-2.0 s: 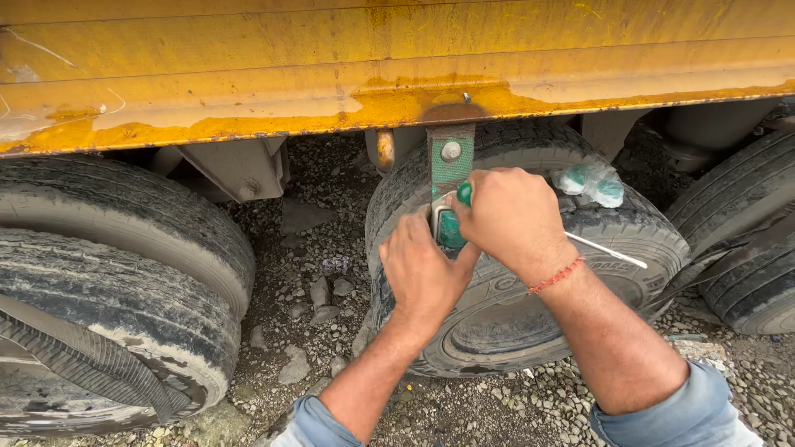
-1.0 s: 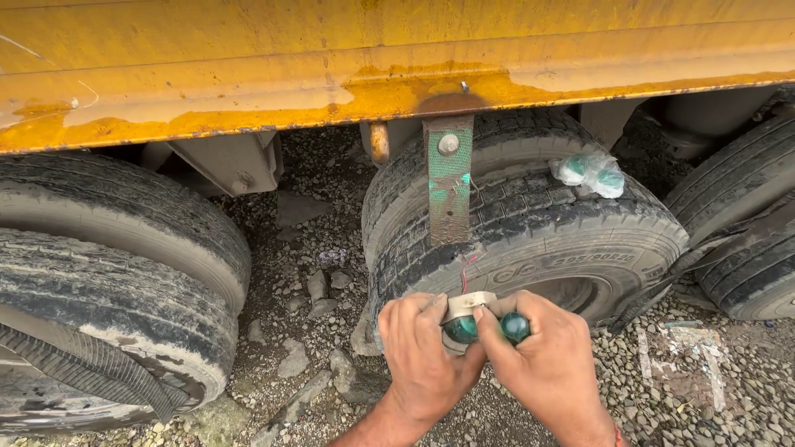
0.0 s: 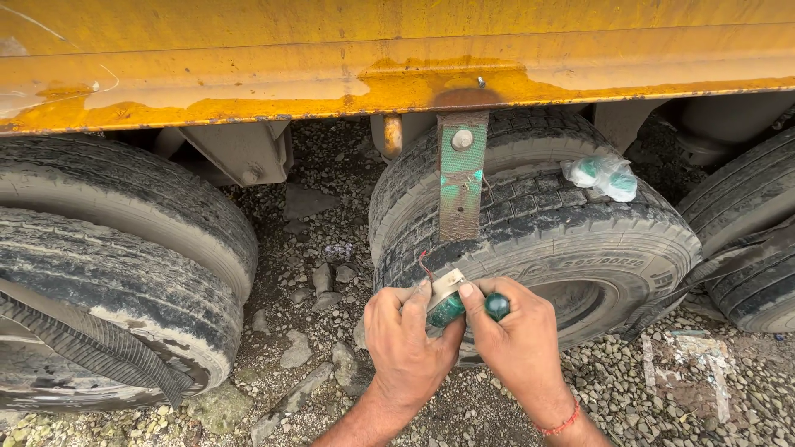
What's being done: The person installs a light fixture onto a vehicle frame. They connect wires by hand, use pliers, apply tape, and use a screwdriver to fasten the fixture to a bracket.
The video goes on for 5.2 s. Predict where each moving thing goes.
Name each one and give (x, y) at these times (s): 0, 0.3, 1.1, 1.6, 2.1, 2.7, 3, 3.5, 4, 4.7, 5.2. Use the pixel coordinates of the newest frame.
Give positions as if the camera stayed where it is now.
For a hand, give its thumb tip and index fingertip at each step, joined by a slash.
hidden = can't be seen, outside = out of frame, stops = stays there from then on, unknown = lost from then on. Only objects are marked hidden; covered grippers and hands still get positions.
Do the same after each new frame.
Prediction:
old dirty green marker light: (445, 302) (445, 301) (446, 301) (445, 300) (446, 297) (441, 290) (409, 299) (334, 390) (357, 383) hidden hidden
green-handled screwdriver: (497, 305) (500, 299) (496, 300) (500, 298) (500, 296) (495, 293) (548, 256) (538, 66) (618, 169) (682, 97) (645, 71)
small metal screw: hidden hidden hidden hidden (460, 281) (458, 277) (468, 237) (486, 165) (507, 82) stops
left hand: (456, 310)/(426, 284) (458, 311)/(429, 285) (458, 312)/(430, 283) (457, 308)/(430, 282) (458, 308)/(431, 279) (451, 301)/(427, 273) (424, 311)/(389, 282) (345, 400)/(313, 388) (367, 390)/(337, 385) (488, 356)/(478, 347) (446, 360)/(445, 363)
right hand: (465, 288)/(471, 293) (466, 288)/(470, 290) (464, 289)/(468, 288) (464, 288)/(467, 288) (465, 287)/(470, 289) (461, 285)/(468, 286) (507, 238)/(511, 234) (507, 75)/(532, 71) (579, 173)/(588, 179) (612, 114)/(638, 84) (612, 44)/(612, 38)

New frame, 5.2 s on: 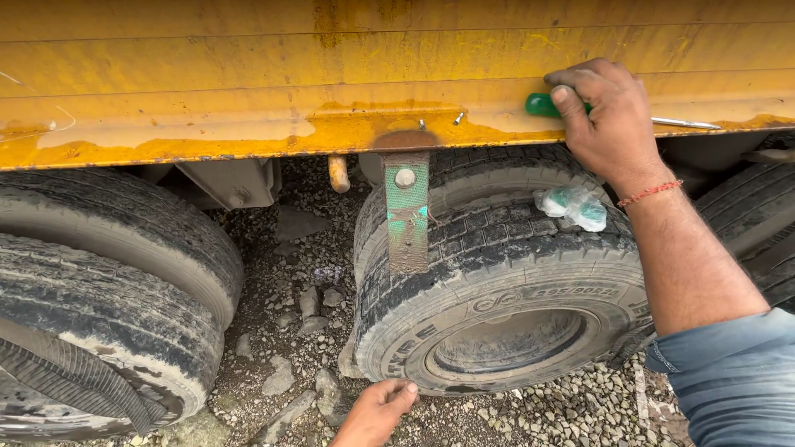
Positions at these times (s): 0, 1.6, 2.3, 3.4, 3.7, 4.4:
new green and white marker light: (590, 215) (594, 215) (484, 336) (383, 373) stops
clear plastic wrapper: (590, 214) (591, 214) (482, 340) (394, 368) (404, 365) (405, 368)
left hand: (414, 391)/(415, 393) (365, 409)/(347, 417) (462, 333)/(457, 325) (389, 340)/(394, 350) (390, 343)/(395, 349) (382, 339)/(400, 346)
right hand: (553, 92)/(555, 85) (574, 227)/(598, 214) (507, 341)/(481, 337) (417, 369)/(419, 357) (416, 367)/(437, 343) (418, 378)/(417, 344)

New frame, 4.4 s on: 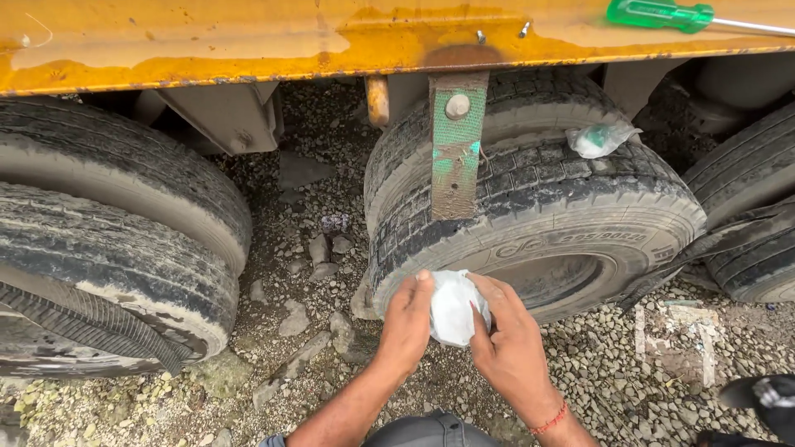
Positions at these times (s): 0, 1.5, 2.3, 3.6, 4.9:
new green and white marker light: (455, 308) (500, 308) (444, 287) (464, 307) hidden
clear plastic wrapper: (456, 305) (294, 330) (294, 330) hidden hidden
left hand: (424, 278)/(441, 285) (402, 286)/(385, 263) (445, 285)/(436, 270) (461, 281)/(470, 268) (396, 309)/(397, 306)
right hand: (471, 316)/(470, 281) (509, 292)/(509, 284) (546, 264)/(552, 253) (462, 260)/(462, 256) outside

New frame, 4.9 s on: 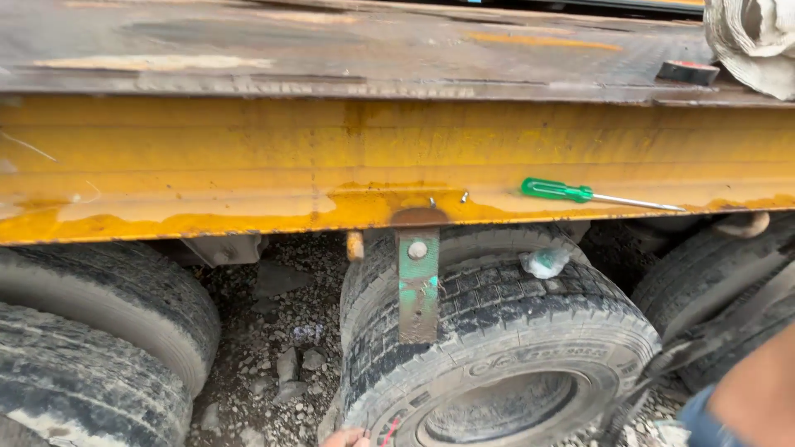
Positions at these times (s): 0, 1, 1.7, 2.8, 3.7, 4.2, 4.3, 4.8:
new green and white marker light: hidden (400, 443) outside (409, 431) (413, 440) (417, 444) outside outside
red-handled pliers: hidden outside outside (444, 428) (477, 417) (461, 403) (462, 402) (474, 420)
left hand: (366, 430)/(368, 426) (408, 396)/(408, 392) (419, 409)/(420, 400) (418, 398)/(420, 402) (416, 400)/(422, 407) (425, 407)/(429, 413) (433, 418)/(432, 410) (425, 416)/(427, 411)
right hand: (715, 156)/(748, 107) outside outside outside/(457, 433) (469, 442)/(464, 429) (446, 410)/(444, 413) (446, 410)/(444, 412) (458, 438)/(455, 436)

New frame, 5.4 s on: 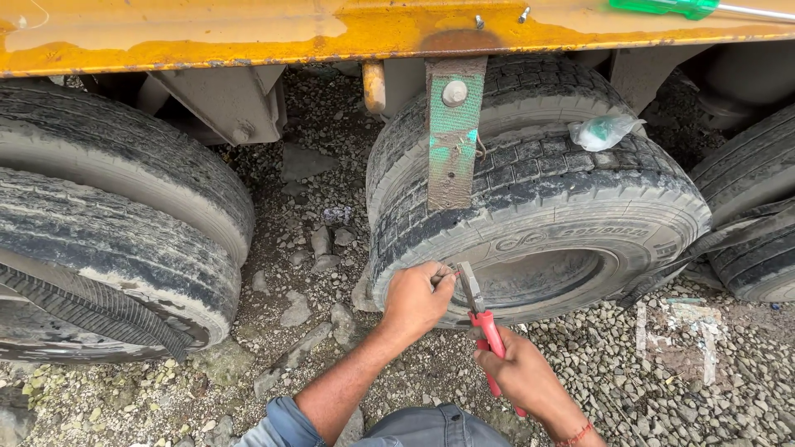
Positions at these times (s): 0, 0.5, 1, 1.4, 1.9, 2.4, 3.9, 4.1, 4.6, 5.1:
new green and white marker light: hidden hidden (450, 319) (399, 340) (407, 353) (487, 319) (435, 337) (432, 327) (447, 327) (437, 319)
red-handled pliers: (483, 323) (478, 312) (490, 319) (552, 269) (596, 156) (572, 161) stops
left hand: (451, 278)/(451, 279) (450, 283)/(450, 288) (456, 281)/(463, 291) (397, 311)/(405, 315) (397, 320)/(406, 332) (454, 258)/(466, 283) (445, 314)/(443, 320) (452, 307)/(439, 305) (459, 303)/(450, 304) (453, 299)/(434, 303)
right hand: (475, 353)/(474, 339) (481, 345)/(483, 332) (498, 349)/(495, 345) (532, 286)/(529, 281) (571, 162)/(584, 150) (464, 351)/(473, 289) (450, 307)/(456, 297) (453, 297)/(461, 292) (462, 291)/(462, 285) (487, 179)/(466, 150)

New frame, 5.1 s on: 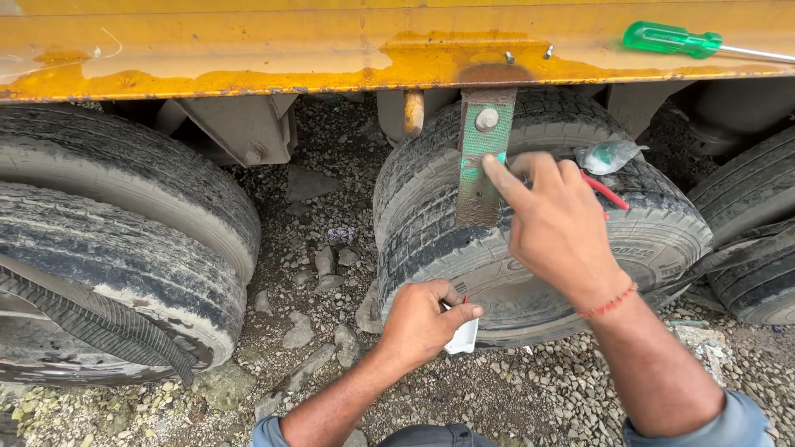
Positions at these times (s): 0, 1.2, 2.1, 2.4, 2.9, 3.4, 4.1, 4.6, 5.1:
new green and white marker light: (462, 334) (597, 272) (559, 247) (562, 253) (549, 240) (531, 214) (493, 198) (492, 194) (493, 201)
left hand: (478, 313)/(458, 317) (456, 220)/(464, 233) (448, 183)/(470, 190) (452, 186)/(468, 188) (453, 192)/(472, 182) (465, 180)/(484, 183) (459, 175)/(469, 189) (429, 180)/(435, 185) (492, 215)/(456, 181)
right hand: (522, 198)/(505, 171) (570, 296)/(636, 238) (535, 263)/(568, 206) (542, 268)/(573, 215) (527, 254)/(561, 202) (511, 238)/(542, 164) (489, 229)/(531, 142) (481, 223)/(556, 147) (489, 231)/(559, 163)

